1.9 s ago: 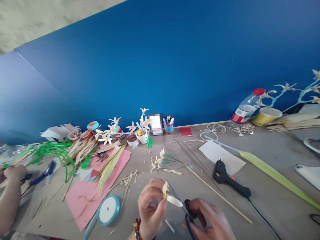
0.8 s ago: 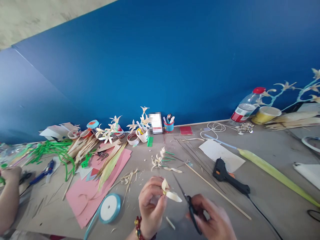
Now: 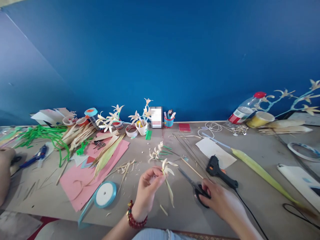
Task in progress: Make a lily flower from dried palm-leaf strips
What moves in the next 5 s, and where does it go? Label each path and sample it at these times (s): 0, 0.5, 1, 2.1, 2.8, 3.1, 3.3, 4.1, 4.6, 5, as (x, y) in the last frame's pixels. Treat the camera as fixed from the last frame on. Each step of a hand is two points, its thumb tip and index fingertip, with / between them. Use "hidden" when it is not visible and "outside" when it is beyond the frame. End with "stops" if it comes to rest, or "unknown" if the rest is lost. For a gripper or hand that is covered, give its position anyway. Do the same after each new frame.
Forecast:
palm-leaf lily flower: (166, 173) (168, 178) (171, 183) (163, 174) (155, 167) stops
black hot glue gun: (218, 171) (218, 171) (218, 171) (218, 171) (224, 167) (231, 166) (227, 166) (227, 168) (221, 180) (185, 195)
left hand: (164, 176)/(162, 179) (166, 180)/(164, 183) (170, 186)/(167, 187) (161, 175)/(159, 179) (153, 167)/(152, 171) (154, 165)/(154, 169) (154, 165)/(154, 169) (154, 167)/(154, 172) (156, 168)/(156, 173) (156, 169)/(156, 174)
right hand: (203, 194)/(206, 193) (188, 181)/(188, 185) (176, 182)/(176, 182) (190, 178)/(189, 179) (227, 173)/(226, 168) (232, 168)/(225, 170) (223, 170)/(224, 170) (234, 176)/(231, 168) (216, 187)/(215, 178) (187, 201)/(183, 191)

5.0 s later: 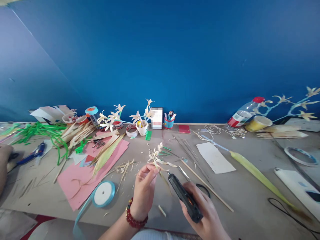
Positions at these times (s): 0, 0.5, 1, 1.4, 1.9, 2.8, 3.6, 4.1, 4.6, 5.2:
palm-leaf lily flower: (157, 166) (157, 166) (158, 166) (157, 166) (157, 166) (157, 167) (163, 173) (171, 185) (172, 184) (167, 175)
black hot glue gun: (185, 196) (184, 196) (183, 196) (184, 197) (184, 197) (187, 191) (222, 182) (224, 186) stops
left hand: (156, 169)/(156, 174) (156, 169)/(156, 174) (156, 169)/(156, 174) (156, 169)/(156, 175) (155, 169)/(155, 175) (155, 169)/(155, 175) (160, 175)/(158, 179) (169, 189)/(166, 188) (171, 189)/(167, 187) (166, 179)/(164, 181)
right hand: (186, 202)/(182, 191) (186, 202)/(182, 195) (185, 201)/(181, 195) (185, 201)/(183, 199) (186, 200)/(184, 199) (187, 197)/(185, 190) (226, 190)/(228, 183) (177, 185)/(173, 182) (176, 187)/(177, 188) (184, 178)/(189, 182)

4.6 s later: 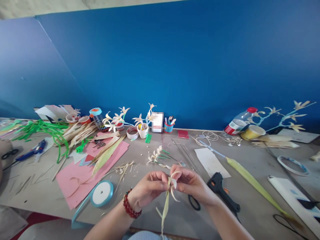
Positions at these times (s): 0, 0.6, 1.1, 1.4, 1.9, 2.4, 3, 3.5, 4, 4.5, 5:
palm-leaf lily flower: (170, 183) (166, 174) (167, 171) (168, 172) (168, 171) (169, 171) (169, 170) (168, 171) (170, 180) stops
left hand: (169, 186)/(166, 185) (165, 178)/(163, 180) (164, 175)/(163, 179) (164, 177)/(164, 180) (164, 178)/(164, 181) (164, 178)/(164, 181) (164, 179)/(165, 182) (163, 176)/(164, 181) (165, 179)/(168, 185) (166, 181)/(169, 186) (166, 182)/(168, 187)
right hand: (174, 185)/(176, 186) (182, 178)/(186, 182) (180, 176)/(176, 177) (178, 175)/(173, 176) (176, 174)/(169, 174) (174, 174)/(166, 171) (174, 173)/(165, 168) (176, 177)/(173, 175) (175, 182)/(174, 185) stops

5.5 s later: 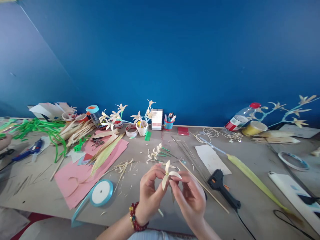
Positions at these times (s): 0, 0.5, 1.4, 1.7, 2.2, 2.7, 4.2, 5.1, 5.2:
palm-leaf lily flower: (168, 175) (169, 177) (170, 177) (170, 176) (167, 171) (162, 168) stops
left hand: (168, 179)/(167, 185) (168, 180)/(168, 186) (168, 180)/(170, 185) (168, 178)/(169, 184) (168, 175)/(166, 181) (163, 172)/(162, 178) stops
right hand: (174, 183)/(173, 184) (174, 181)/(173, 185) (175, 181)/(172, 184) (175, 180)/(172, 182) (173, 178)/(171, 179) (168, 181)/(167, 179) (169, 176)/(167, 174) (169, 179)/(167, 176) (167, 180)/(167, 176)

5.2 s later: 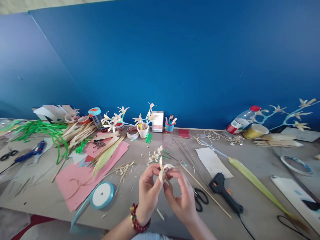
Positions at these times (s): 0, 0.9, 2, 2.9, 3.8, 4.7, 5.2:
right hand: (168, 182)/(167, 178) (167, 179)/(166, 183) (167, 180)/(166, 176) (169, 176)/(167, 181) (167, 186)/(161, 186) (166, 177)/(162, 178) (167, 176)/(167, 181)

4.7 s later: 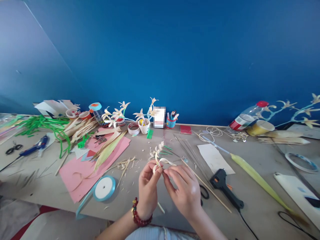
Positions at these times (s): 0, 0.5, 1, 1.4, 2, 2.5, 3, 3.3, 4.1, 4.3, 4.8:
palm-leaf lily flower: (158, 165) (165, 166) (164, 172) (164, 176) (166, 175) (161, 170) (160, 169) (161, 170) (160, 172) (159, 173) (157, 171)
left hand: (161, 168)/(161, 171) (163, 172)/(164, 172) (165, 176)/(164, 178) (165, 179)/(164, 182) (166, 178)/(167, 180) (161, 172)/(160, 180) (160, 171)/(159, 180) (162, 174)/(159, 180) (162, 176)/(160, 182) (161, 176)/(158, 182) (159, 175)/(157, 182)
right hand: (167, 173)/(164, 174) (168, 172)/(168, 177) (167, 180)/(169, 180) (167, 183)/(166, 183) (168, 181)/(169, 183) (165, 179)/(166, 182) (166, 180)/(165, 184) (171, 172)/(169, 181) (166, 180)/(168, 189) (167, 179)/(170, 185) (167, 180)/(168, 182)

